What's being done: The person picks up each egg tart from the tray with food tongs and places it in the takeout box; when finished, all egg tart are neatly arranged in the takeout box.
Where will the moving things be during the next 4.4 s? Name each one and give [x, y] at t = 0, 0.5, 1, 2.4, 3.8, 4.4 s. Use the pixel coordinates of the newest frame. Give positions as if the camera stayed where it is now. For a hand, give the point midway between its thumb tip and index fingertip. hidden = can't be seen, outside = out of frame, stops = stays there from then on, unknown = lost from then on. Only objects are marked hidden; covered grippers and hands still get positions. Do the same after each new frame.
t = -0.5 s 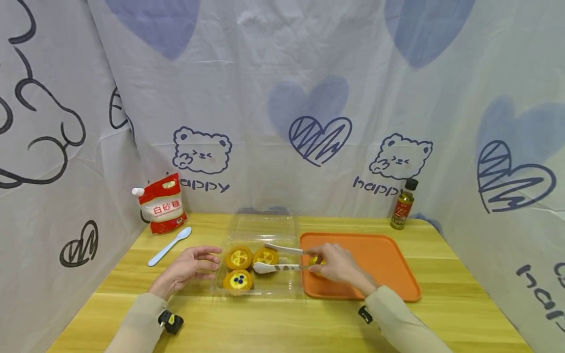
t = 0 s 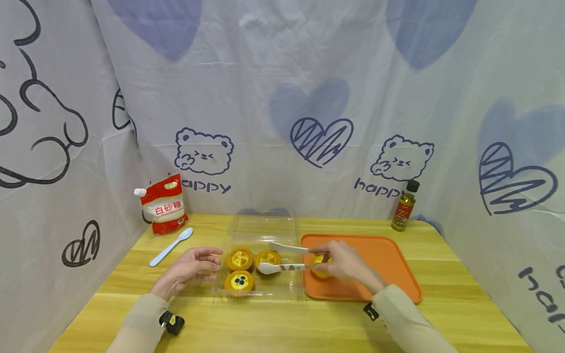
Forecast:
white-tipped food tongs: [304, 259] [304, 258] [305, 256] [341, 257] [367, 269] [364, 271]
right hand: [308, 256] [308, 254] [310, 253] [342, 255] [367, 265] [364, 268]

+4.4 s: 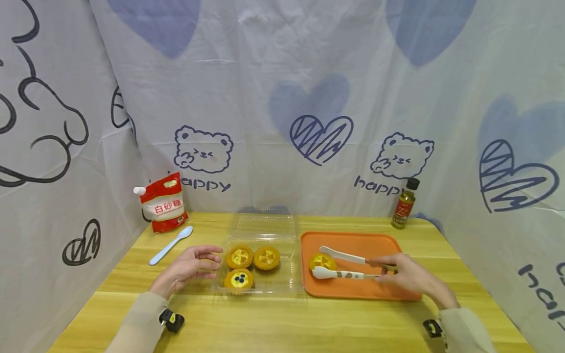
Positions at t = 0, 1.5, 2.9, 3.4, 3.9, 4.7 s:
white-tipped food tongs: [364, 269] [350, 258] [326, 261] [320, 264] [323, 264] [329, 260]
yellow fruit egg tart: [323, 265] [307, 249] [284, 268] [281, 278] stops
right hand: [364, 266] [351, 255] [329, 256] [321, 258] [325, 258] [332, 256]

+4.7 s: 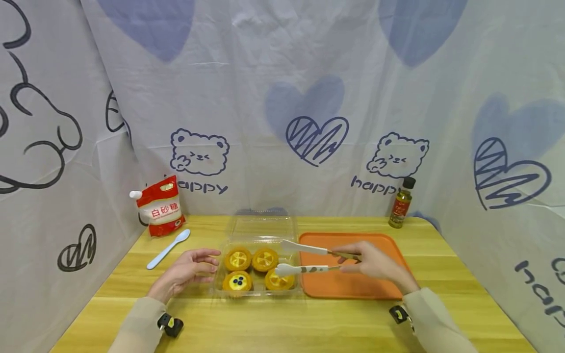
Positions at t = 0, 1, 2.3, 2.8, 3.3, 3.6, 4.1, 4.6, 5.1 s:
white-tipped food tongs: [327, 261] [353, 256] [395, 254] [407, 253] [415, 253] [420, 252] [422, 256] stops
right hand: [329, 256] [354, 255] [392, 257] [404, 256] [409, 258] [412, 259] [418, 260] [419, 263] [420, 265]

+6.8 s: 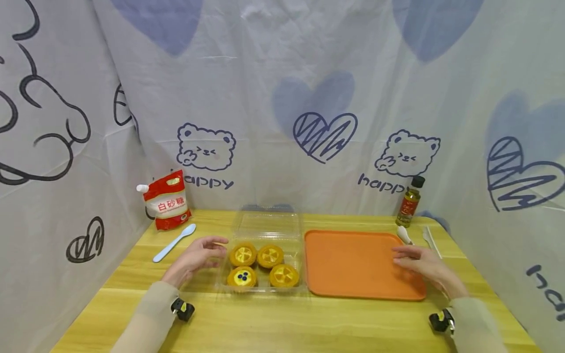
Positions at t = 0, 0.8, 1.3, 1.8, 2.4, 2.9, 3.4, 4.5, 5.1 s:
clear plastic takeout box: [266, 258] [266, 258] [266, 258] [265, 257] [264, 247] [264, 243] [263, 241] [262, 249] [262, 252]
left hand: [228, 243] [230, 227] [231, 224] [235, 223] [231, 216] [231, 215] [231, 216] [227, 226] [226, 241]
right hand: [386, 250] [319, 243] [303, 231] [299, 228] [301, 217] [300, 217] [300, 219] [299, 225] [299, 241]

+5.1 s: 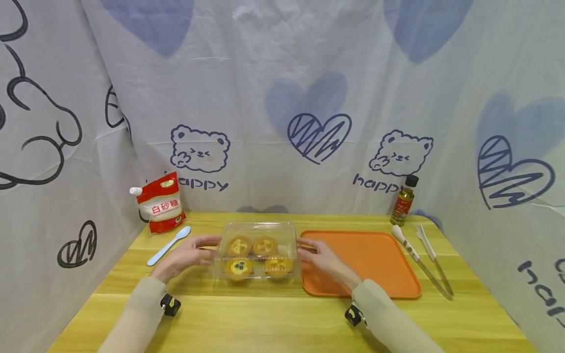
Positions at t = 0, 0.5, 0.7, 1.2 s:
right hand: [294, 242] [295, 251] stops

